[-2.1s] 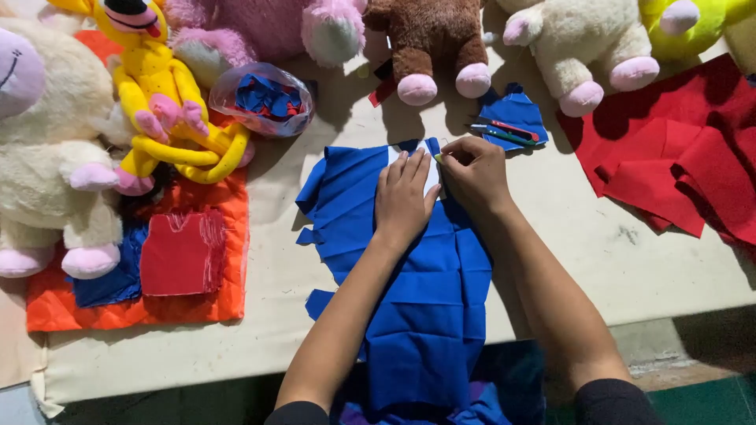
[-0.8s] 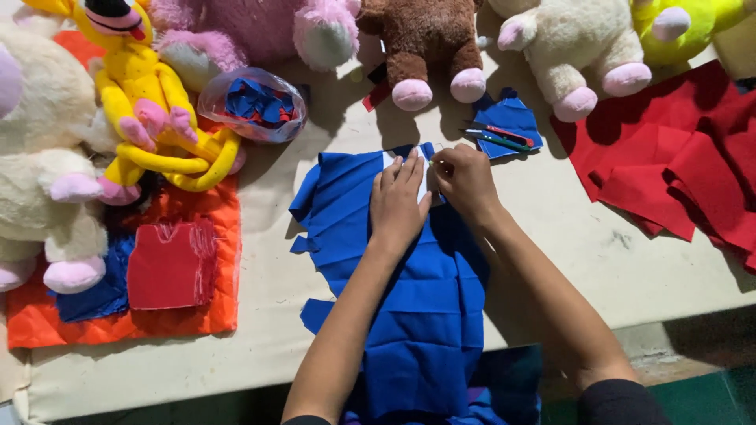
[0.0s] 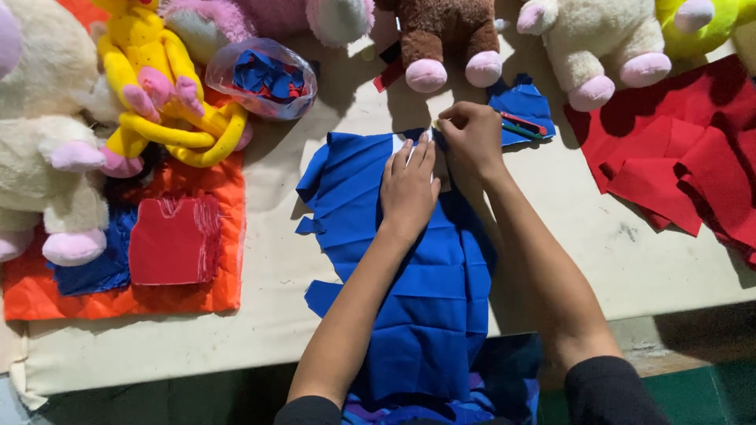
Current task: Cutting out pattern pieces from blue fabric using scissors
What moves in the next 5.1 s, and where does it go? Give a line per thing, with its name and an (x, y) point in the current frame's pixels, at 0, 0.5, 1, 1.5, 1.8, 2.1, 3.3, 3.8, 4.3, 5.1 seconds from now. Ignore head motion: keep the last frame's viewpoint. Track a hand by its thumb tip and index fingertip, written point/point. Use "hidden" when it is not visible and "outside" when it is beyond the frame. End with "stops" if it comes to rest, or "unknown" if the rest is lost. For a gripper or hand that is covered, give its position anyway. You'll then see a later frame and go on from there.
small yellow tailor's chalk: (436, 124) (454, 152) (448, 159) (449, 167) (449, 177) (449, 183) (427, 131) hidden hidden hidden
left hand: (435, 184)/(432, 148) (442, 176)/(433, 150) (436, 170)/(434, 150) (438, 170)/(434, 149) (438, 170)/(434, 149) (437, 171)/(434, 150) (428, 182)/(426, 183) (425, 187)/(422, 185) (434, 192)/(427, 176) (437, 185)/(439, 157)
right hand: (441, 122)/(439, 115) (458, 146)/(454, 136) (452, 153)/(448, 148) (454, 160)/(448, 155) (452, 171)/(448, 166) (451, 181)/(448, 177) (431, 121)/(425, 126) (430, 119)/(417, 125) (433, 130)/(426, 135) (424, 131)/(419, 139)

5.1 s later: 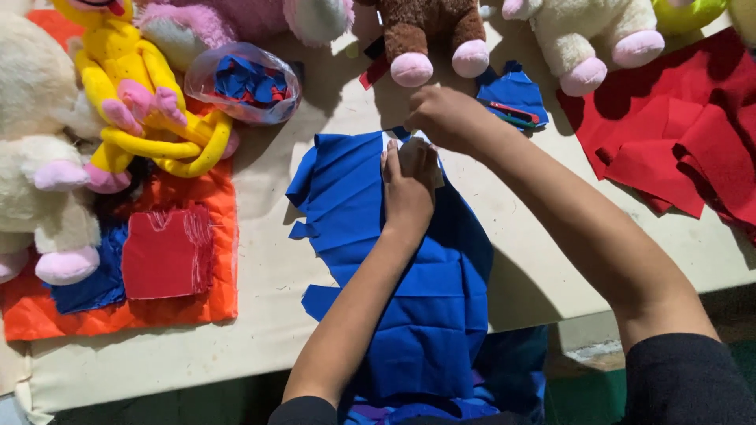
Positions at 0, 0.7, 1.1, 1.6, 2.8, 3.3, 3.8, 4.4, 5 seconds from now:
small yellow tailor's chalk: hidden hidden hidden (413, 110) (381, 125) (382, 134) hidden hidden hidden
left hand: (431, 181)/(431, 152) (437, 174)/(431, 158) (443, 170)/(436, 147) (420, 180)/(423, 139) (439, 174)/(431, 160) (438, 172)/(430, 157) (427, 184)/(424, 176) (425, 177)/(419, 174) (415, 159)/(414, 158)
right hand: (413, 126)/(409, 135) (400, 145)/(402, 144) (398, 122)/(395, 128) (413, 102)/(403, 95) (381, 119)/(375, 120) (381, 124)/(375, 126) (377, 135)/(385, 144) (380, 150)/(379, 161) (458, 163)/(448, 163)

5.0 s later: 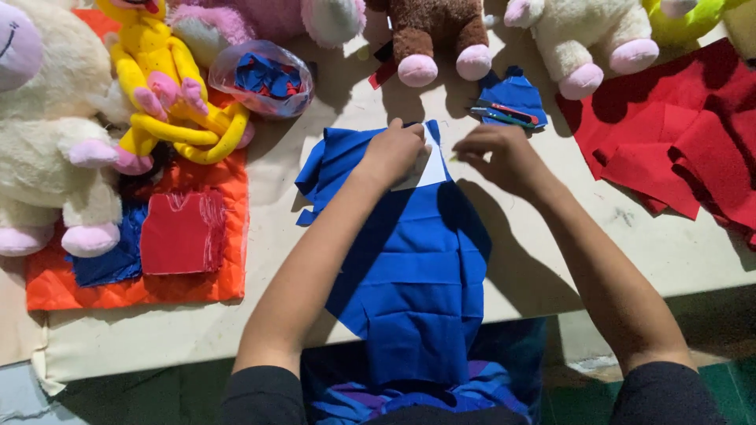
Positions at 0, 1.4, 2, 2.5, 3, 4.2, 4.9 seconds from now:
small yellow tailor's chalk: hidden (444, 151) (444, 167) (459, 154) (446, 180) hidden (446, 178)
left hand: (419, 155)/(418, 154) (402, 174)/(429, 156) (402, 171)/(428, 156) (423, 176)/(426, 159) (427, 175)/(427, 159) (407, 166)/(427, 161) (427, 164)/(426, 161)
right hand: (459, 155)/(449, 155) (450, 142)/(443, 135) (450, 163)/(443, 159) (464, 153)/(456, 145) (453, 176)/(450, 176) (396, 186)/(403, 193) (454, 175)/(447, 173)

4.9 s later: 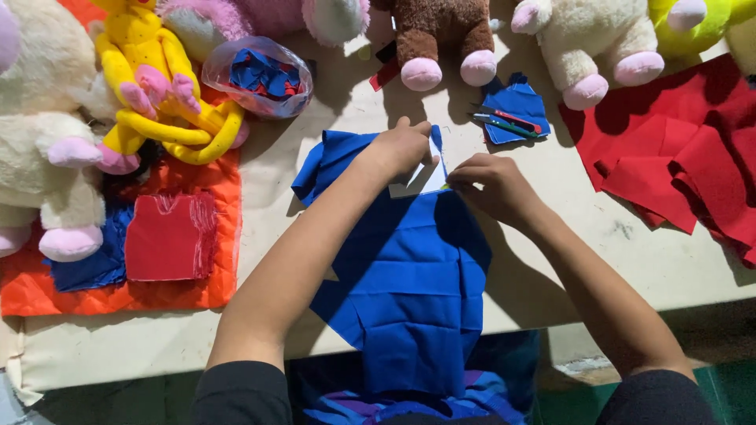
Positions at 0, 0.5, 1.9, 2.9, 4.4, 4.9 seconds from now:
small yellow tailor's chalk: (446, 187) (452, 186) hidden hidden (390, 116) (344, 61)
left hand: (427, 170)/(426, 167) (432, 164)/(425, 166) (433, 188)/(433, 184) (432, 187)/(432, 188) (429, 191)/(431, 162) (427, 180)/(429, 153)
right hand: (455, 184)/(448, 182) (459, 184)/(455, 187) (384, 185)/(373, 185) (383, 160)/(377, 163) (391, 108)/(387, 112) (410, 85)/(408, 76)

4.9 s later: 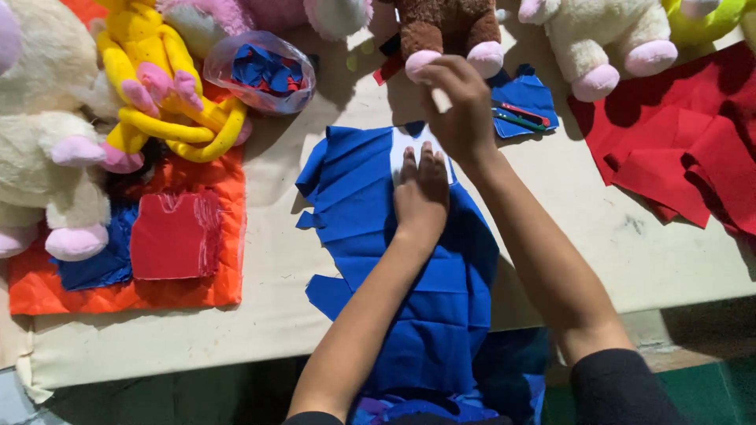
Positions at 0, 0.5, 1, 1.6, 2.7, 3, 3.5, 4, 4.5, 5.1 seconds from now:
white paper pattern template: (419, 156) (369, 107) (355, 99) stops
red and green thread snips: (520, 118) (520, 118) (512, 113) (510, 124) (442, 153) (433, 164) (425, 164) (425, 160) (424, 159) (421, 154)
left hand: (436, 178)/(437, 151) (401, 129)/(391, 107) (408, 146)/(404, 122) (441, 138)/(430, 116) (415, 156)/(418, 124) (412, 159)/(414, 122) (412, 160)/(412, 120) stops
right hand: (418, 82)/(417, 73) (471, 105)/(466, 105) (497, 122)/(503, 107) (495, 132)/(508, 107) (442, 140)/(432, 164) (432, 151)/(423, 166) (428, 154)/(418, 165) (429, 153)/(417, 169) (427, 152)/(420, 171) (424, 147)/(413, 161)

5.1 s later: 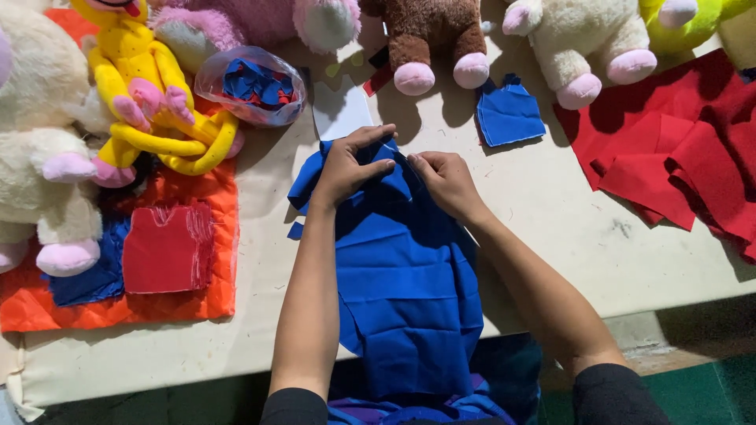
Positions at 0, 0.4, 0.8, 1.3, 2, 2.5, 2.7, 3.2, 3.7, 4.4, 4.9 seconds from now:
left hand: (399, 166)/(396, 125) (399, 168)/(396, 126) (391, 162)/(395, 133) (393, 160)/(394, 132) (398, 167)/(397, 132) (396, 169)/(396, 134) (397, 170)/(397, 134) (395, 162)/(398, 132) (400, 168)/(404, 132) (401, 167)/(403, 126) (389, 154)/(389, 124)
right hand: (412, 154)/(401, 168) (411, 151)/(401, 166) (414, 148)/(407, 172) (419, 147)/(419, 174) (406, 149)/(403, 167) (403, 149)/(401, 172) (403, 150)/(401, 170) (413, 147)/(417, 175) (409, 147)/(413, 173) (414, 143)/(414, 170) (414, 150)/(408, 156)

